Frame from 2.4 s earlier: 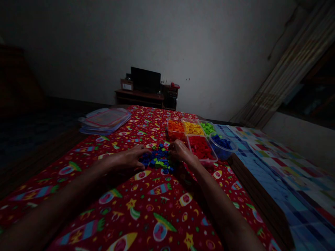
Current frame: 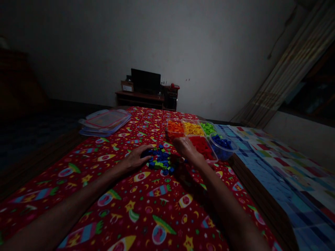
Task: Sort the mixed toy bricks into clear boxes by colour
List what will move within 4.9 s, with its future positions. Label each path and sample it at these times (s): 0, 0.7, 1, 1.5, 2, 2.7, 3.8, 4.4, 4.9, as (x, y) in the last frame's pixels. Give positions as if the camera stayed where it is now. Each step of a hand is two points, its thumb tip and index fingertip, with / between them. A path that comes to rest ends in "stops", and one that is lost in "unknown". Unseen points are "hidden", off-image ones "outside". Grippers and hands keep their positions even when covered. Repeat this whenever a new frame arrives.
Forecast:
handful of blue toy bricks: hidden (150, 152) (150, 150) (154, 148) (156, 150) (224, 136) hidden hidden hidden
handful of blue toy bricks: hidden hidden hidden hidden hidden hidden (163, 144) (170, 141) (160, 152)
left hand: (152, 156)/(154, 148) (144, 156)/(146, 154) (145, 152)/(146, 152) (153, 149)/(153, 149) (155, 148)/(151, 134) (143, 156)/(145, 150) (150, 155)/(153, 151) stops
right hand: (176, 145)/(176, 150) (171, 156)/(170, 157) (169, 157)/(167, 156) (156, 152)/(160, 150) unknown

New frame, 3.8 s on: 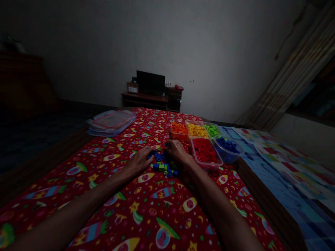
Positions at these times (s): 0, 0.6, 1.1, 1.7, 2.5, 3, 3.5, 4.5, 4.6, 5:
handful of blue toy bricks: (167, 145) (175, 142) (164, 152) (160, 153) (155, 153) (205, 130) (226, 137) hidden hidden hidden
right hand: (168, 147)/(165, 147) (172, 144)/(170, 145) (167, 154)/(162, 153) (163, 156)/(162, 156) (156, 158)/(154, 158) (201, 133)/(198, 134) (225, 139)/(222, 137) unknown

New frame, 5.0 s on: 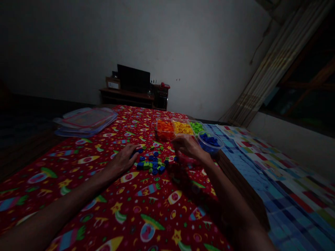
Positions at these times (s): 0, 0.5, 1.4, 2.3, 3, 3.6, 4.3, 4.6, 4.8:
handful of blue toy bricks: hidden hidden hidden (142, 154) (137, 156) (131, 159) (172, 138) (188, 130) (207, 129)
left hand: (138, 153)/(141, 148) (143, 158)/(146, 153) (144, 159)/(149, 157) (143, 157)/(144, 155) (137, 160)/(142, 148) (127, 151)/(131, 151) stops
right hand: (178, 147)/(174, 148) (157, 154)/(154, 153) (190, 129)/(186, 129) (156, 158)/(153, 160) (145, 158)/(143, 158) (138, 159)/(131, 157) (127, 163)/(124, 162) (184, 134)/(183, 133) (204, 131)/(203, 129)

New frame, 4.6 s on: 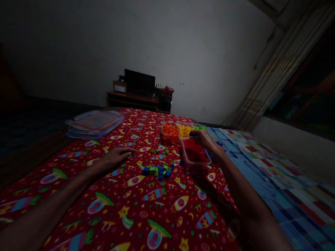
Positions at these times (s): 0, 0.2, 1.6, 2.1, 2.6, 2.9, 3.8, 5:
handful of blue toy bricks: (194, 134) (212, 134) hidden hidden hidden hidden hidden hidden
handful of blue toy bricks: (160, 172) (160, 172) (159, 170) (152, 167) (155, 160) (157, 155) hidden (148, 158)
left hand: (134, 154)/(136, 153) (134, 154)/(136, 153) (149, 163)/(152, 163) (146, 168)/(152, 166) unknown
right hand: (190, 138)/(188, 137) (209, 136)/(208, 134) unknown

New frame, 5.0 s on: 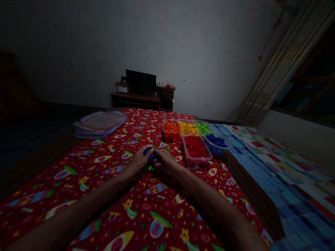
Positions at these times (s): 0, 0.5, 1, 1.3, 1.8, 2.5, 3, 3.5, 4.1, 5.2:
bunch of green toy bricks: (161, 161) (161, 161) (161, 161) (161, 161) (161, 161) (161, 161) (161, 161) (161, 161) (160, 161) (161, 154)
handful of blue toy bricks: (150, 155) (154, 156) (153, 159) (151, 160) (208, 131) hidden hidden hidden hidden hidden
blue toy brick: hidden hidden hidden hidden (145, 167) (145, 167) (180, 148) (209, 131) hidden hidden
left hand: (154, 149)/(154, 150) (151, 146)/(157, 148) (134, 145)/(138, 142) (135, 148)/(140, 147) (136, 150)/(140, 149) (136, 150)/(140, 149) (136, 150)/(141, 150) (137, 149)/(142, 149) (150, 180)/(155, 164) (159, 159)/(158, 160)

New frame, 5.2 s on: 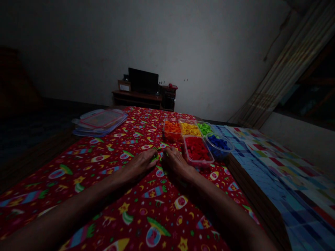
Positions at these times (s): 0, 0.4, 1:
left hand: (158, 160)/(157, 161) (158, 161)/(162, 149) (156, 154)/(158, 149)
right hand: (167, 161)/(162, 155) (170, 154)/(166, 147) (164, 170)/(160, 166)

